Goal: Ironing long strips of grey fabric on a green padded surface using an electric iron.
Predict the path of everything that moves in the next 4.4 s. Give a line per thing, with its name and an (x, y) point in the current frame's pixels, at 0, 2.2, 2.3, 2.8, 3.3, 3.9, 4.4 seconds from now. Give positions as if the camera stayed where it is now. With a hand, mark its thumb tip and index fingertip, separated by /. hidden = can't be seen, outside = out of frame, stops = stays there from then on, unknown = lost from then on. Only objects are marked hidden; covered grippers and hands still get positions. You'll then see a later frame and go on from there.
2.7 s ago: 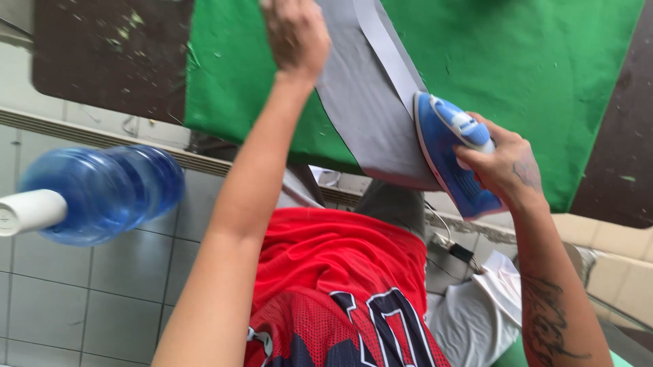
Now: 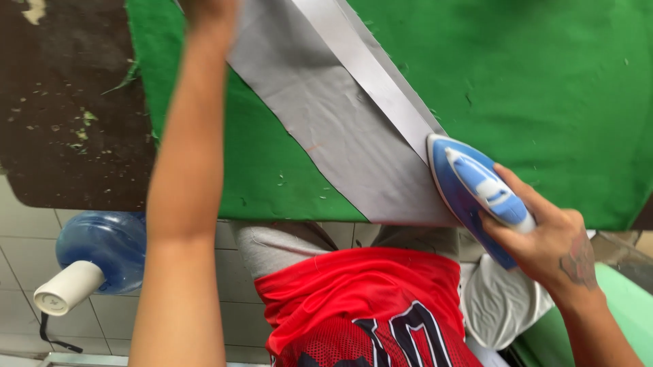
blue and white electric iron: (477, 196) (450, 196) stops
left hand: (360, 35)/(341, 15) (371, 93)/(361, 73) (373, 93)/(362, 65) stops
right hand: (489, 220)/(500, 168) (452, 195)/(441, 162) (450, 195)/(444, 154) (450, 192)/(450, 154) (449, 191)/(457, 163) (449, 186)/(462, 138) (455, 192)/(448, 156)

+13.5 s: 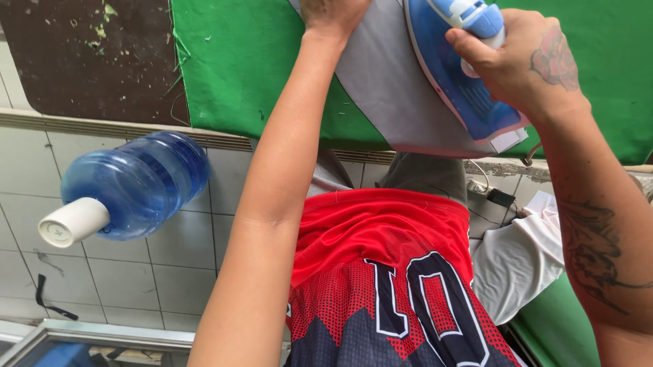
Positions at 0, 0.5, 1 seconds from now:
blue and white electric iron: (464, 61) (453, 49) (450, 43)
right hand: (454, 33)/(481, 64) (439, 20)/(474, 50) (435, 15)/(464, 48)

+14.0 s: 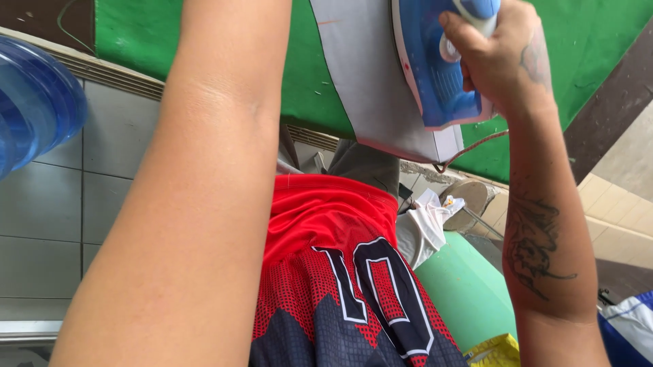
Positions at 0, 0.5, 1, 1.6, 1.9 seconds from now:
blue and white electric iron: (446, 53) (454, 157) (466, 259) (470, 258) (471, 261)
long grey fabric strip with pale stripe: (362, 61) (362, 61) (362, 61) (386, 84) (390, 95)
right hand: (445, 16)/(461, 49) (456, 163)/(468, 186) (481, 260)/(476, 274) (485, 263)/(478, 270) (485, 266)/(481, 274)

